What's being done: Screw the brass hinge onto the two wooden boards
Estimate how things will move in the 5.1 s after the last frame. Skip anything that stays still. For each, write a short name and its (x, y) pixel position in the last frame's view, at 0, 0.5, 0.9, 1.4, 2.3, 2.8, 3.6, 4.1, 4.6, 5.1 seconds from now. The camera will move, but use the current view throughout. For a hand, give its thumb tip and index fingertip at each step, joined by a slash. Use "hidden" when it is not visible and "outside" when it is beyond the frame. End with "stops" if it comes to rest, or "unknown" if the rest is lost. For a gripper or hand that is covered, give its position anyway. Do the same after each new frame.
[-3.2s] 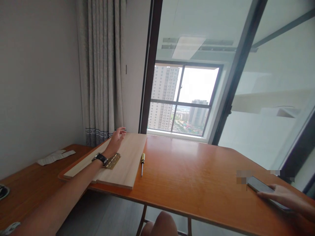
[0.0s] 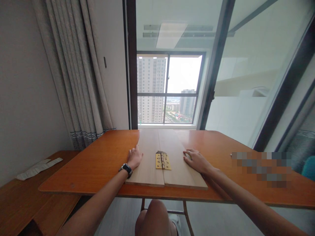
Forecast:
light wooden board: (176, 157) (182, 158) stops
brass hinge: (162, 161) (169, 163) (169, 164) (170, 163) (169, 163) (169, 162) (169, 160) (170, 161) (171, 164) (172, 165)
yellow and black screwdriver: (189, 156) (195, 158) (195, 158) (197, 160) (205, 166) stops
bunch of small screws: (161, 152) (166, 153) stops
left hand: (141, 154)/(138, 147) (146, 155)/(143, 147) (146, 157)/(143, 147) (167, 171)/(163, 152) (168, 175)/(165, 158) (167, 164)/(164, 153) (169, 167)/(169, 161) (170, 172)/(173, 163) (174, 172)/(169, 160) (171, 177)/(167, 163)
right hand: (185, 157)/(183, 152) (191, 158)/(189, 154) (191, 160)/(189, 155) (180, 166)/(177, 147) (175, 177)/(168, 147) (174, 176)/(169, 143) (170, 168)/(170, 161) (171, 168)/(170, 162) (171, 170)/(173, 157) (173, 172)/(171, 156)

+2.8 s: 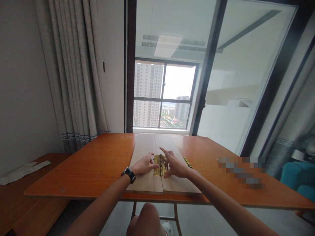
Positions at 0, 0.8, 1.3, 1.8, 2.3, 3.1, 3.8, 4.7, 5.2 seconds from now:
left hand: (158, 168)/(156, 157) (159, 170)/(159, 165) (160, 175)/(163, 167) (164, 176)/(160, 164) (161, 180)/(158, 167) (155, 165)/(158, 168) (165, 169)/(165, 168) (165, 166)/(163, 164) (168, 172)/(166, 166)
right hand: (164, 180)/(161, 148) (160, 171)/(161, 165) (161, 172)/(161, 165) (161, 173)/(164, 161) (162, 175)/(162, 160) (166, 168)/(161, 159) (167, 166)/(164, 161) (166, 166)/(168, 166) (166, 163)/(170, 162)

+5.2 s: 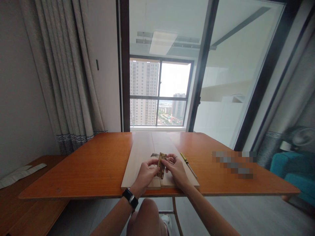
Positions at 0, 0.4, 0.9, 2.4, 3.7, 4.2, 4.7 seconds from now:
left hand: (165, 168)/(163, 162) (164, 170)/(166, 163) (162, 166)/(165, 163) (159, 161)/(158, 159) (159, 161)/(157, 157) (158, 161)/(159, 158) (156, 161)/(156, 153)
right hand: (163, 160)/(166, 159) (165, 160)/(160, 158) (165, 161)/(160, 157) (162, 153)/(163, 156) (167, 159)/(165, 155) (164, 156)/(160, 156) (162, 161)/(159, 157)

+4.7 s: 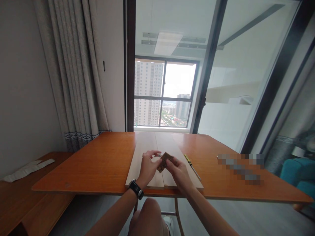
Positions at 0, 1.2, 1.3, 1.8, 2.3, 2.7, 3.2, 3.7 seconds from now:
brass hinge: (164, 162) (168, 161) (168, 160) (165, 163) (166, 165) (163, 159) (163, 157) (164, 171)
left hand: (160, 161)/(161, 153) (166, 161)/(162, 155) (165, 162)/(162, 156) (163, 164)/(164, 160) (167, 166)/(164, 162) (163, 158)/(160, 154) (161, 154)/(156, 151) (163, 171)/(158, 156)
right hand: (167, 161)/(164, 157) (171, 153)/(165, 151) (170, 152)/(165, 151) (168, 158)/(164, 155) (167, 158)/(163, 158) (166, 157)/(165, 155) (165, 156)/(165, 156) (166, 166)/(164, 161)

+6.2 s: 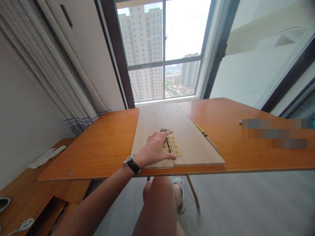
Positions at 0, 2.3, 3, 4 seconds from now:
brass hinge: (170, 146) (170, 145) (169, 144) (168, 140)
left hand: (176, 161)/(174, 134) (171, 156)/(166, 133) (171, 157)/(165, 132) (172, 154)/(163, 124)

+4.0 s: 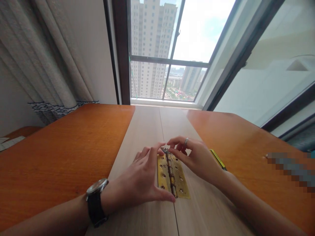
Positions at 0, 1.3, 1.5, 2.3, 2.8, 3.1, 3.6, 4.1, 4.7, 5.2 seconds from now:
small metal screw: (167, 147) (161, 155) stops
left hand: (175, 207)/(167, 145) (176, 205)/(165, 140) (176, 204)/(166, 140) (173, 201)/(168, 142) (173, 199)/(169, 144) (173, 198)/(168, 145) (173, 198)/(169, 146) (173, 199)/(169, 147) (173, 200)/(168, 147) (173, 197)/(169, 147)
right hand: (170, 149)/(167, 149) (165, 155)/(163, 159) (164, 155)/(162, 158) (165, 155)/(161, 157) (165, 154)/(161, 156) (164, 154)/(160, 155) (164, 154)/(160, 155) (165, 154)/(160, 155) (167, 156)/(158, 157) (165, 153)/(159, 155)

